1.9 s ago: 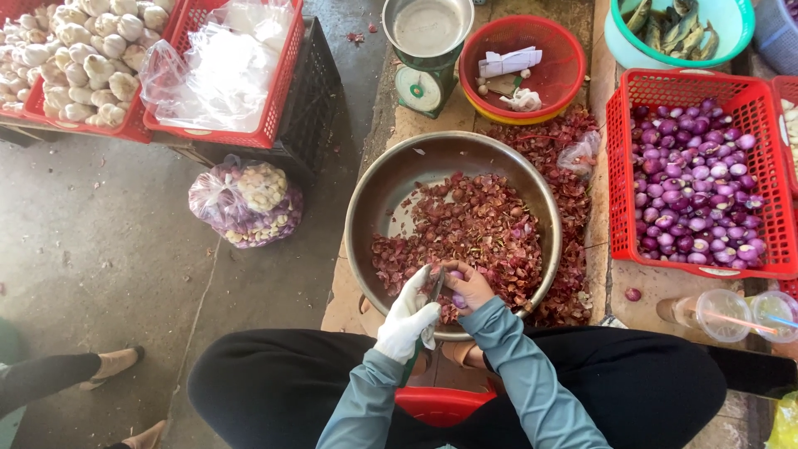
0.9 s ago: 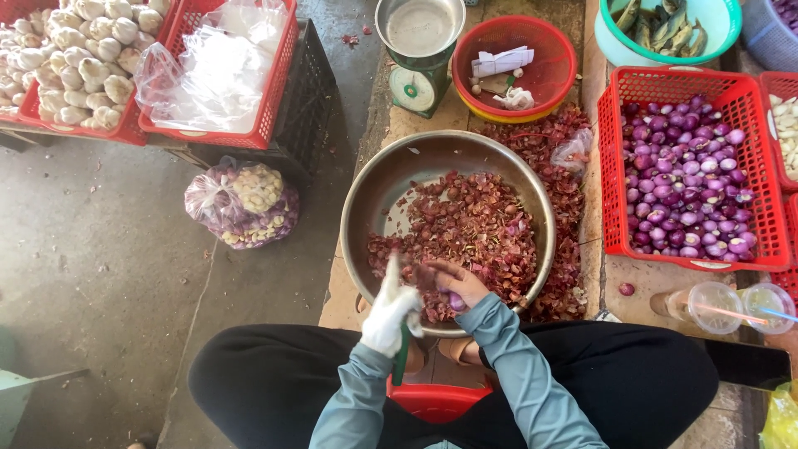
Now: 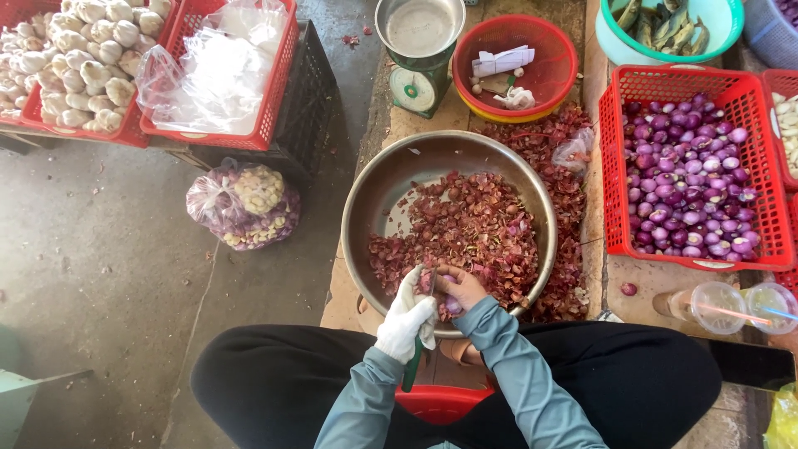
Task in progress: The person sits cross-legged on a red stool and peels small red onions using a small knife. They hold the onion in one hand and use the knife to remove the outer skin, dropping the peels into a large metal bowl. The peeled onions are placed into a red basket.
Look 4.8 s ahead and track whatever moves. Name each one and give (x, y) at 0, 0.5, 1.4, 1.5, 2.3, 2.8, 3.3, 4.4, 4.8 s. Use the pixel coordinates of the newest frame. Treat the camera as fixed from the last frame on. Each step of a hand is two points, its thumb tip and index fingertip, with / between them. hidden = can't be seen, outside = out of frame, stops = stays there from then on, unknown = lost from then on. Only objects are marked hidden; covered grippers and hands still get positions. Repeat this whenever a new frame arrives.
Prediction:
left hand: (432, 302)/(422, 269) (420, 299)/(417, 265) (436, 299)/(425, 265) (434, 296)/(425, 264) (417, 286)/(409, 260) (426, 297)/(422, 265) (421, 293)/(420, 266) (431, 298)/(426, 266) (431, 298)/(422, 263)

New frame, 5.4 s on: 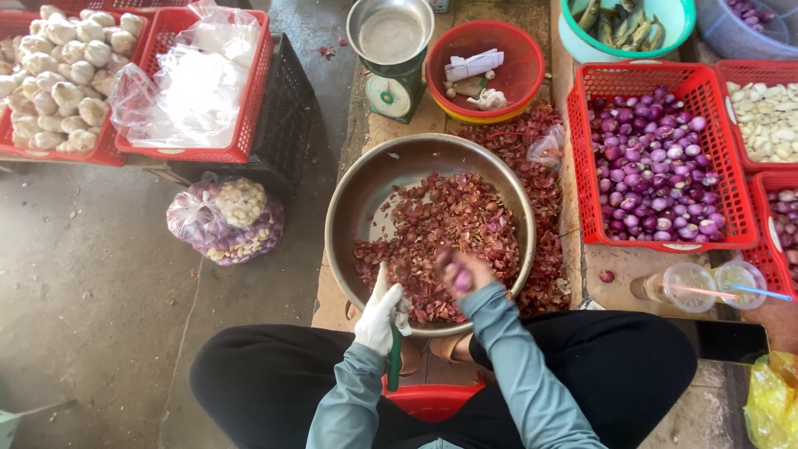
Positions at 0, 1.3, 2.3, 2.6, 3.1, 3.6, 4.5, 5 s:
small green-handled knife: (395, 327) (393, 315) (354, 309) (350, 315) (355, 314) (360, 318) (396, 331) (406, 327)
small red shallot: hidden hidden hidden hidden hidden hidden (410, 288) (427, 282)
left hand: (399, 289)/(382, 265) (395, 283)/(384, 261) (351, 279)/(328, 262) (343, 281)/(323, 267) (348, 279)/(329, 265) (358, 286)/(338, 269) (399, 288)/(397, 278) (419, 306)/(407, 269)
right hand: (461, 252)/(453, 243) (430, 275)/(429, 269) (375, 244)/(380, 245) (406, 308)/(381, 293) (474, 268)/(468, 251) (392, 297)/(395, 291) (413, 296)/(407, 278) (425, 277)/(426, 269)

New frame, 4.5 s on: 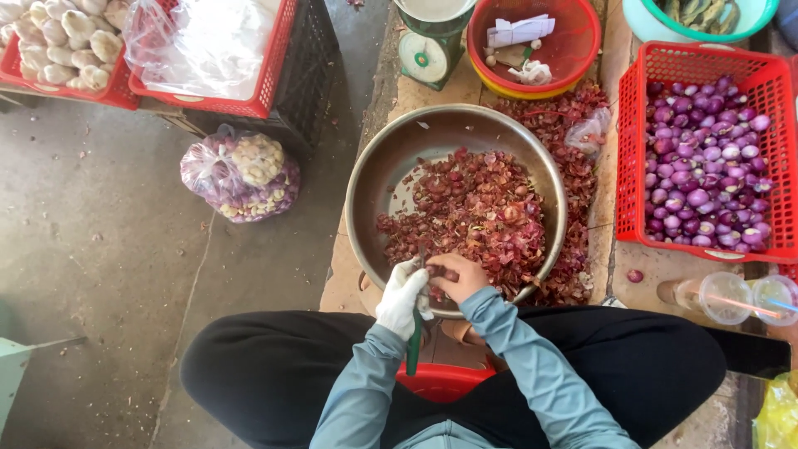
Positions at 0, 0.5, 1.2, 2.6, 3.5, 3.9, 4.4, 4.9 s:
small green-handled knife: (416, 314) (430, 314) (422, 318) (411, 311) (433, 306) (431, 307) (420, 311) (435, 304)
small red shallot: (433, 271) (450, 265) (445, 261) hidden hidden hidden hidden hidden
left hand: (424, 271)/(422, 260) (446, 294)/(436, 253) (438, 294)/(433, 253) (416, 272)/(404, 245) (449, 297)/(438, 253) (447, 284)/(439, 264) (435, 281)/(430, 262) (448, 288)/(445, 252)
right hand: (434, 278)/(430, 260) (449, 261)/(450, 252) (445, 267)/(441, 242) (546, 240)/(532, 212) (448, 262)/(452, 244) (444, 270)/(449, 257) (446, 267)/(442, 251) (455, 262)/(455, 253)

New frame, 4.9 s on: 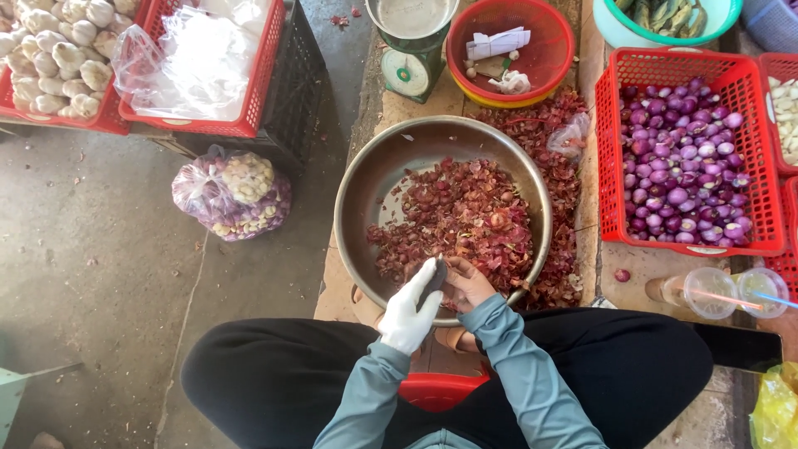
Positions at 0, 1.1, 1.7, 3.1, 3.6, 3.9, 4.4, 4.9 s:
small green-handled knife: (424, 312) (406, 323) (411, 320) (423, 315) (414, 322) (414, 323) (419, 321) (422, 321)
small red shallot: hidden hidden hidden hidden hidden hidden (459, 273) (437, 268)
left hand: (436, 295)/(431, 260) (409, 284)/(402, 260) (423, 292)/(410, 253) (437, 301)/(426, 258) (427, 298)/(413, 254) (420, 288)/(413, 258) (430, 295)/(420, 260) (437, 301)/(428, 261)
right hand: (445, 269)/(444, 260) (435, 276)/(443, 237) (441, 267)/(436, 249) (440, 268)/(440, 257) (442, 269)/(437, 252) (452, 266)/(449, 249) (465, 259)/(469, 257) (439, 271)/(442, 259)

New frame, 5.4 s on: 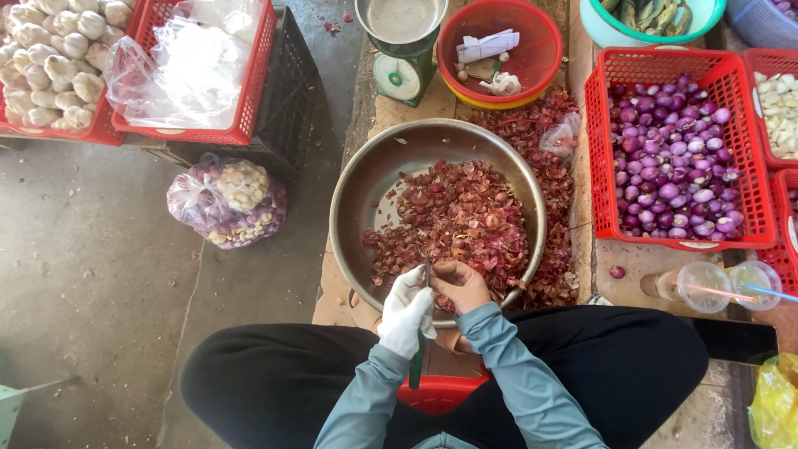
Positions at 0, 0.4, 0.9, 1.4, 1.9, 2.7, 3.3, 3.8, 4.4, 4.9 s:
left hand: (430, 293)/(424, 269) (421, 293)/(420, 270) (435, 299)/(422, 264) (428, 295)/(424, 272) (424, 295)/(422, 274) (436, 302)/(426, 262) (427, 303)/(420, 262) (422, 293)/(420, 278) (431, 314)/(425, 268) (436, 308)/(424, 264)

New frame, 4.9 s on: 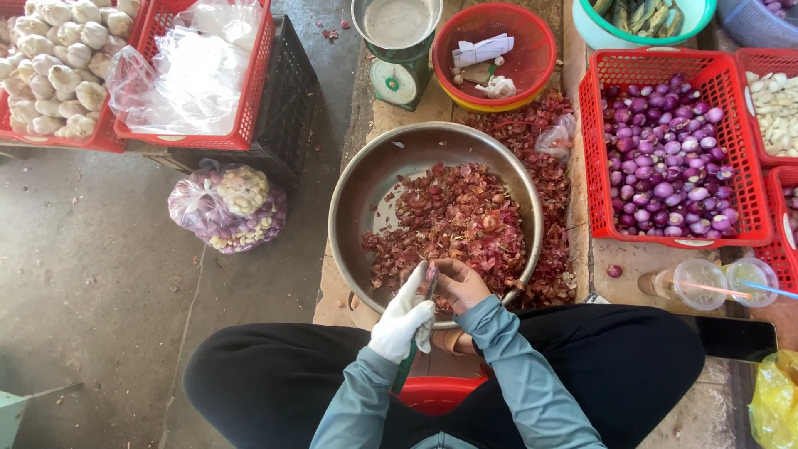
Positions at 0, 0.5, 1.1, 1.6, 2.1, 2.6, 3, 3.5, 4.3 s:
small green-handled knife: (416, 328) (407, 329) (415, 325) (413, 329) (409, 330) (404, 328) (382, 303) (381, 307) (407, 311)
left hand: (434, 307)/(422, 264) (420, 299)/(411, 261) (431, 303)/(422, 265) (427, 301)/(417, 262) (417, 294)/(414, 261) (412, 288)/(403, 262) (382, 277)/(363, 257) (365, 268)/(364, 261) (419, 293)/(407, 265)
right hand: (433, 274)/(432, 260) (428, 278)/(425, 259) (432, 279)/(435, 248) (433, 272)/(430, 257) (435, 272)/(433, 252) (560, 220)/(548, 217) (441, 260)/(440, 259) (411, 273)/(406, 270) (423, 283)/(416, 261)

